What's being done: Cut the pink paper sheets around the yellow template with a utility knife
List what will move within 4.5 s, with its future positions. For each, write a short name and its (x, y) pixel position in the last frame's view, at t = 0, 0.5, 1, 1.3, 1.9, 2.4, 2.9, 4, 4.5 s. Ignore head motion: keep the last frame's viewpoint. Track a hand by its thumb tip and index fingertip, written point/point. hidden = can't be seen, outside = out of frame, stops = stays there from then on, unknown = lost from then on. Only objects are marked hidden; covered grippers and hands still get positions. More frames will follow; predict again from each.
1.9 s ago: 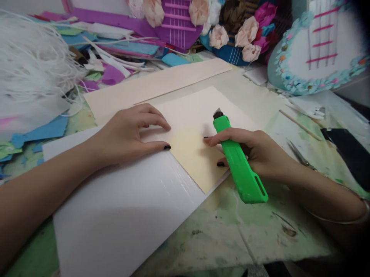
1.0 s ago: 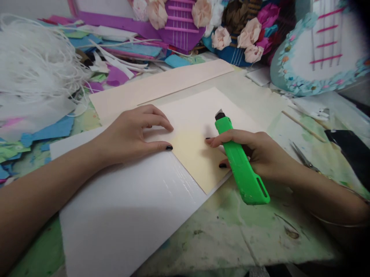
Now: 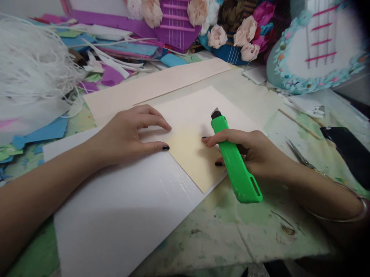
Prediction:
green utility knife: (234, 160) (233, 160) (230, 161) (241, 150) (253, 135) (250, 135) (248, 137) stops
left hand: (169, 142)/(171, 132) (167, 141)/(175, 142) (188, 157)/(181, 154) (197, 166)/(203, 146) (190, 165)/(203, 147) (191, 167)/(205, 150) (188, 167)/(206, 150) (187, 168)/(209, 156) (187, 167)/(209, 153)
right hand: (220, 162)/(207, 147) (219, 165)/(207, 149) (221, 163)/(207, 149) (220, 157)/(214, 136) (228, 140)/(230, 123) (226, 140)/(226, 125) (225, 140)/(225, 127) (226, 139)/(223, 127) (224, 141)/(222, 128)

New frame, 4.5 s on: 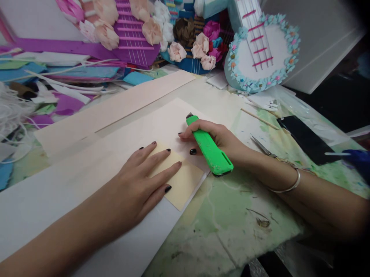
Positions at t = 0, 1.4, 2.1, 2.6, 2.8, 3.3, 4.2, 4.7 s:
green utility knife: (209, 146) (205, 161) (204, 164) (204, 159) (205, 159) (206, 160) (208, 158) (212, 155)
left hand: (162, 185)/(181, 166) (173, 201)/(177, 176) (157, 193)/(174, 180) (148, 192)/(168, 183) (146, 192)/(166, 185) (145, 198)/(164, 185) (145, 199)/(168, 189) (154, 197)/(167, 189)
right hand: (190, 153)/(186, 141) (191, 173)/(184, 154) (190, 175)/(181, 157) (190, 164)/(185, 153) (189, 163)/(185, 151) (186, 163)/(184, 150) (186, 164)/(184, 149) (188, 156)/(186, 146)

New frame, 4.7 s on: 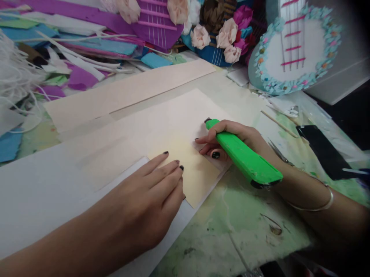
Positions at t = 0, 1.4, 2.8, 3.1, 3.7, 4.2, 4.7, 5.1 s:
green utility knife: (240, 155) (252, 103) (232, 113) (230, 111) (234, 119) (235, 122) stops
left hand: (175, 192)/(183, 184) (187, 197)/(192, 172) (182, 195)/(194, 159) stops
right hand: (211, 153)/(210, 142) (235, 95)/(211, 105) (189, 116)/(182, 110) (185, 121)/(188, 114) (186, 124)/(183, 120) (189, 127)/(184, 122) stops

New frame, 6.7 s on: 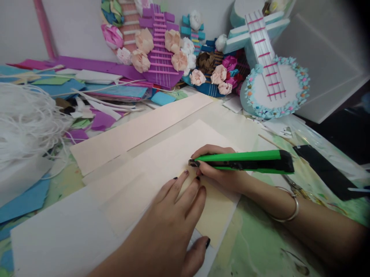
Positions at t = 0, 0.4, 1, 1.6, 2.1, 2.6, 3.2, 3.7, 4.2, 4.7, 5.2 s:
green utility knife: (242, 161) (244, 161) (245, 161) (246, 161) (247, 162) (248, 163) (249, 163) (251, 165) (252, 167) stops

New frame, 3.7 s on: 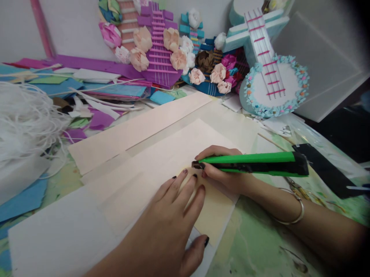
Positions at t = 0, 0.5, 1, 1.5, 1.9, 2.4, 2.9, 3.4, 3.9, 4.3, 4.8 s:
green utility knife: (250, 164) (250, 166) (250, 167) (250, 167) (252, 167) (252, 167) (252, 168) (253, 166) (253, 167) (256, 172) (255, 174)
left hand: (196, 231)/(206, 190) (197, 232)/(205, 190) (198, 236)/(205, 191) (198, 234)/(206, 191) (200, 236)/(206, 189) (199, 236)/(206, 190) (200, 237)/(206, 191) (200, 237)/(205, 191) (202, 237)/(206, 189) (201, 236)/(206, 191) (200, 235)/(205, 185)
right hand: (204, 165)/(197, 162) (203, 166)/(197, 162) (202, 166)/(196, 163) (203, 166)/(196, 163) (203, 166)/(197, 163) (204, 166)/(198, 163) (205, 167)/(198, 164) (205, 167)/(198, 164) (206, 168)/(199, 165) (211, 170)/(204, 165) (208, 170)/(203, 165)

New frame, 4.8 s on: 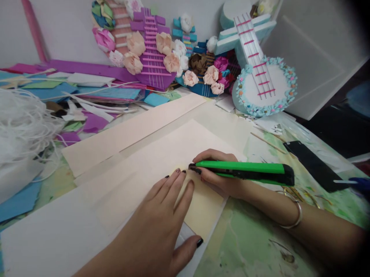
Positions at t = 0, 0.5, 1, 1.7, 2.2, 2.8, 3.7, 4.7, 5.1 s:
green utility knife: (243, 171) (242, 171) (245, 175) (247, 177) (247, 177) (248, 178) (249, 176) (254, 178) (253, 178)
right hand: (199, 169)/(194, 164) (198, 170)/(193, 166) (199, 171)/(194, 166) (201, 171)/(195, 169) (201, 172)/(195, 168) (202, 172)/(196, 169) stops

